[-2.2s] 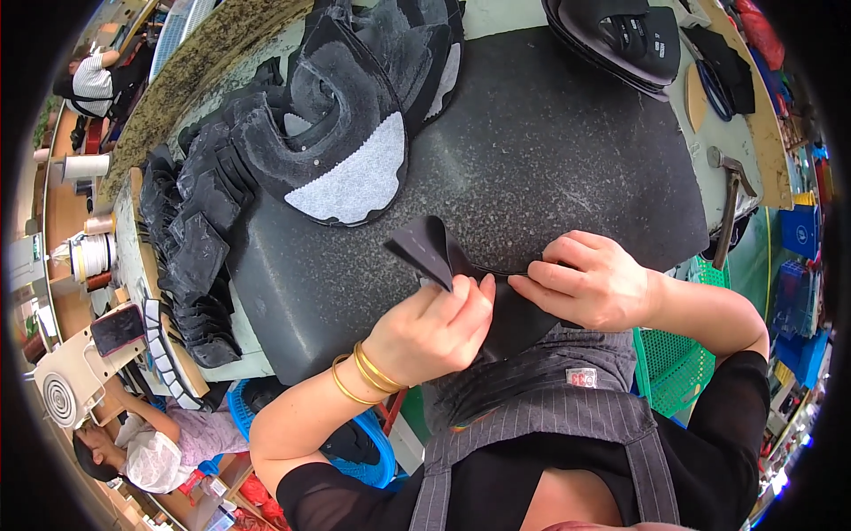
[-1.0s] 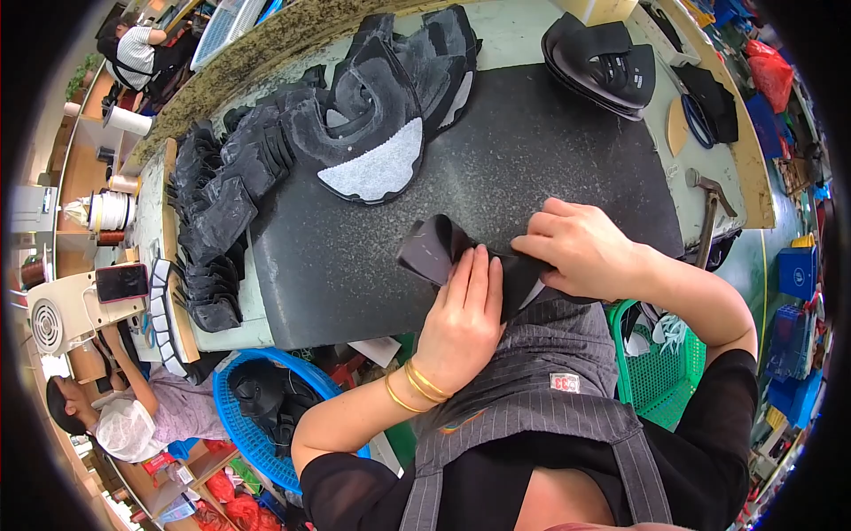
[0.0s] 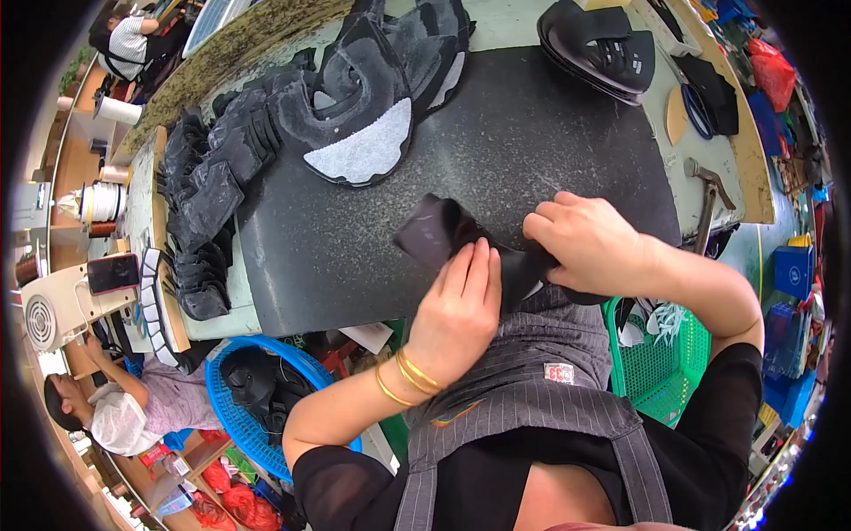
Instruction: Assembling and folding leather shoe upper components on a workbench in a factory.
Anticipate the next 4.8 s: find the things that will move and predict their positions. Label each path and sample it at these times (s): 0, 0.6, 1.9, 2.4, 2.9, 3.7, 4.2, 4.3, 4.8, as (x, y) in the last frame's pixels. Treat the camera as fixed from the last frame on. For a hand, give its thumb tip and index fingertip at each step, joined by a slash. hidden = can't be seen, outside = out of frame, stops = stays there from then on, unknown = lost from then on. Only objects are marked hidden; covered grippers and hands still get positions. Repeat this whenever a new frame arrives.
black leather shoe upper: (505, 265) (492, 241) (498, 252) (498, 254) (494, 249) (496, 259) (520, 243) (532, 223) (520, 225)
left hand: (495, 304)/(491, 258) (527, 288)/(536, 255) (550, 278)/(554, 252) (549, 276)/(552, 246) (547, 273)/(556, 242) (543, 298)/(548, 266) (509, 296)/(523, 272) (560, 303)/(568, 276) (458, 255)/(430, 204)
right hand: (550, 267)/(545, 243) (590, 249)/(578, 236) (596, 252)/(580, 227) (586, 246)/(566, 210) (592, 243)/(570, 212) (607, 257)/(584, 223) (573, 278)/(565, 224) (552, 219)/(528, 215) (518, 269)/(517, 244)

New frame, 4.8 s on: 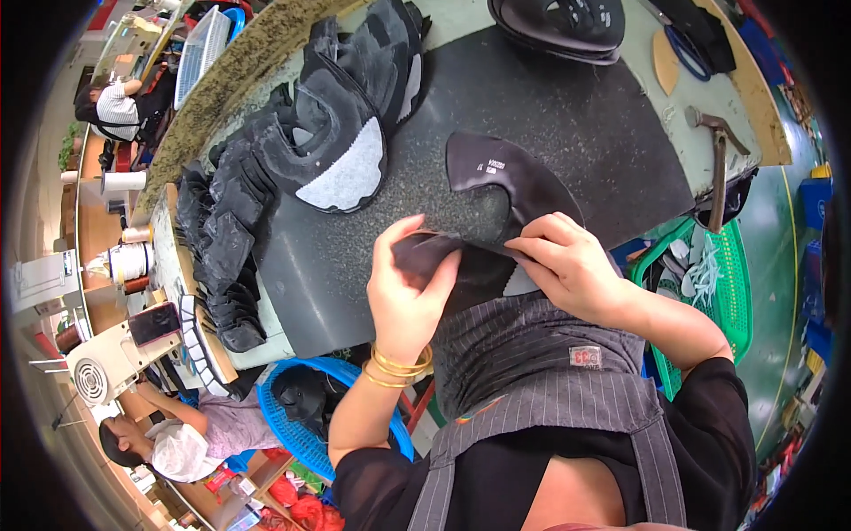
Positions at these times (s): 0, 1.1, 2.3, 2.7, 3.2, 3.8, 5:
black leather shoe upper: (512, 219) (510, 232) (506, 252) (501, 270) (499, 246) (494, 244) (410, 225)
left hand: (456, 260)/(418, 217) (421, 282)/(449, 266) (415, 301)/(425, 282) (418, 318)/(425, 282) (468, 298)/(472, 258) (471, 302)/(483, 257) (346, 274)/(364, 262)
right hand: (519, 263)/(512, 239) (519, 303)/(489, 269) (505, 316)/(453, 282) (508, 321)/(458, 295) (514, 297)/(508, 208) (493, 281)/(449, 179) (486, 244)/(468, 217)

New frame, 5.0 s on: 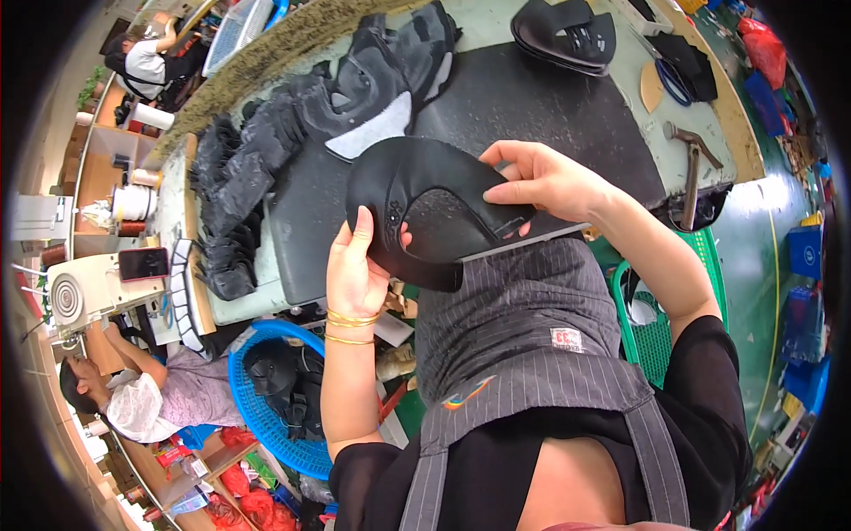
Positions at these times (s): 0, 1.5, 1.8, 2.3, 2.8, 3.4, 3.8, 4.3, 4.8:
black leather shoe upper: (425, 179) (501, 162) (551, 2) (571, 42) stops
black leather shoe upper: (356, 106) (356, 106) (356, 106) (372, 88) (267, 234) (317, 163) (377, 182) (346, 184) (283, 453)
left hand: (364, 211)/(380, 206) (455, 197)/(461, 187) (398, 84)/(409, 81) (400, 116)/(383, 109) (223, 204)/(223, 210) (332, 176)/(334, 162) (408, 194)/(401, 189) (378, 175)/(365, 170) (228, 441)/(231, 422)
right hand: (487, 192)/(474, 178) (538, 146)/(520, 136) (598, 22)/outside (410, 60)/(419, 54) (410, 89)/(394, 65) (348, 177)/(346, 169) (379, 137)/(366, 149) (395, 134)/(399, 147) (376, 26)/(383, 1)

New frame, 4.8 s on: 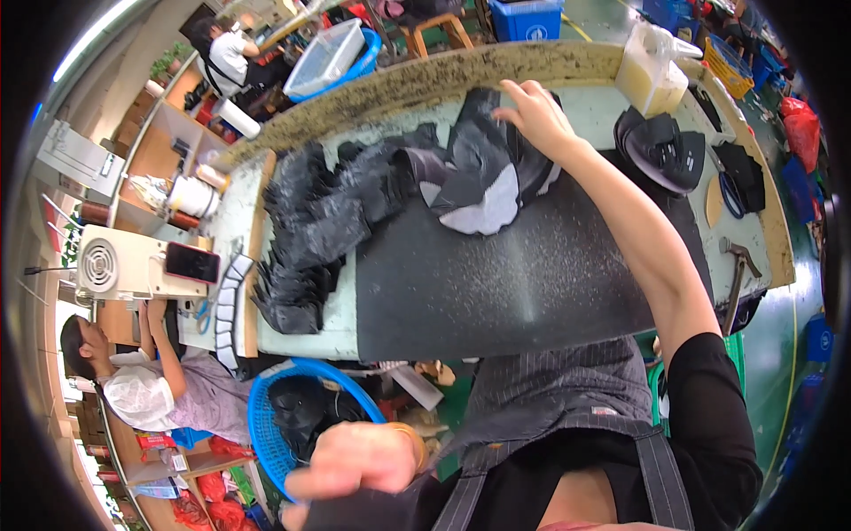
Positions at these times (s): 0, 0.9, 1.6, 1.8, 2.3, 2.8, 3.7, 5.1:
black leather shoe upper: (348, 511) (622, 299) (597, 325) (583, 315) (560, 326) (543, 321) (548, 307) (548, 310)
black leather shoe upper: (479, 173) (470, 188) stops
left hand: (297, 497)/(320, 486) (607, 378)/(588, 284) (553, 356)/(571, 339) (552, 396)/(560, 335) (528, 323)/(536, 311) (520, 317)/(533, 311) (570, 354)/(562, 319) (595, 337)/(600, 311)
right hand: (495, 107)/(505, 83) (613, 259)/(596, 253) (593, 316)/(569, 312) (584, 339)/(573, 314) (580, 327)/(564, 315) (582, 343)/(568, 321) (604, 331)/(602, 314) (632, 312)/(614, 288)

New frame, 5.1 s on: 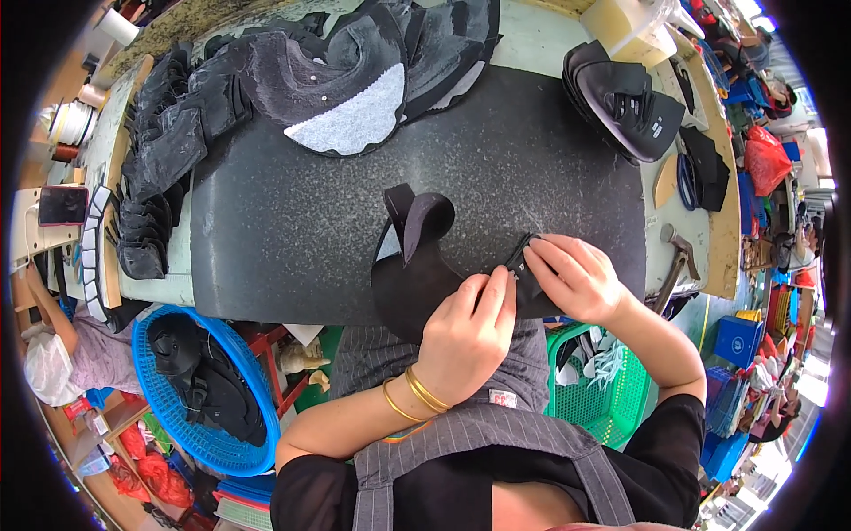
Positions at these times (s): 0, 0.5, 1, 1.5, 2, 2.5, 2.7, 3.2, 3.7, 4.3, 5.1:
black leather shoe upper: (428, 276) (427, 285) (431, 279) (507, 231) (487, 268) (491, 276) (498, 276) (500, 280) (503, 281) (494, 261) (624, 53)
left hand: (494, 311)/(506, 280) (497, 321)/(506, 291) (436, 349)/(459, 324) (442, 261)/(454, 205) (368, 311)/(407, 295) (371, 294)/(388, 285) (369, 290)/(383, 279) (370, 296)/(386, 284) (365, 287)/(393, 267) (425, 343)/(438, 299) (420, 133)/(412, 87)
right hand: (548, 287)/(531, 253) (545, 285)/(531, 252) (512, 358)/(515, 273) (461, 300)/(474, 257) (454, 347)/(437, 307) (439, 342)/(417, 297) (426, 343)/(411, 289) (434, 336)/(415, 290) (417, 335)/(412, 277) (472, 339)/(454, 301) (651, 157)/(648, 100)

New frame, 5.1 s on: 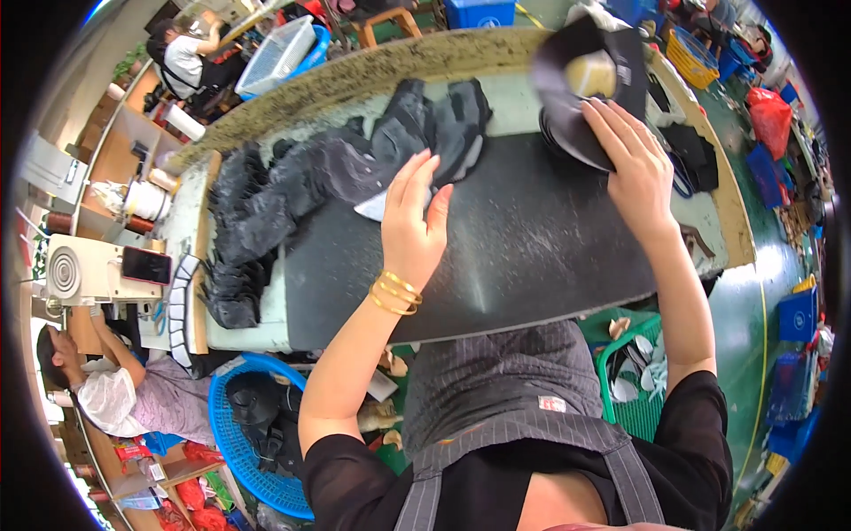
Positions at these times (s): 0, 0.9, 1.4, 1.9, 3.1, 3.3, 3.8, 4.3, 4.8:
black leather shoe upper: (578, 93) (591, 131) stops
black leather shoe upper: (388, 162) (267, 260) (462, 250) (488, 307) (475, 319) (474, 316) (467, 305) (472, 289) (480, 289)
left hand: (447, 196)/(436, 167) (306, 237)/(300, 225) (455, 287)/(461, 250) (467, 385)/(474, 333) (451, 323)/(467, 308) (450, 323)/(466, 309) (455, 347)/(473, 324) (484, 335)/(498, 306) (508, 336)/(516, 317)
right hand: (608, 166)/(587, 126) (412, 169)/(400, 176) (506, 260)/(506, 269) (493, 329)/(500, 310) (519, 325)/(497, 304) (515, 325)/(496, 313) (524, 327)/(500, 299) (550, 320)/(544, 313) (554, 313)/(547, 299)

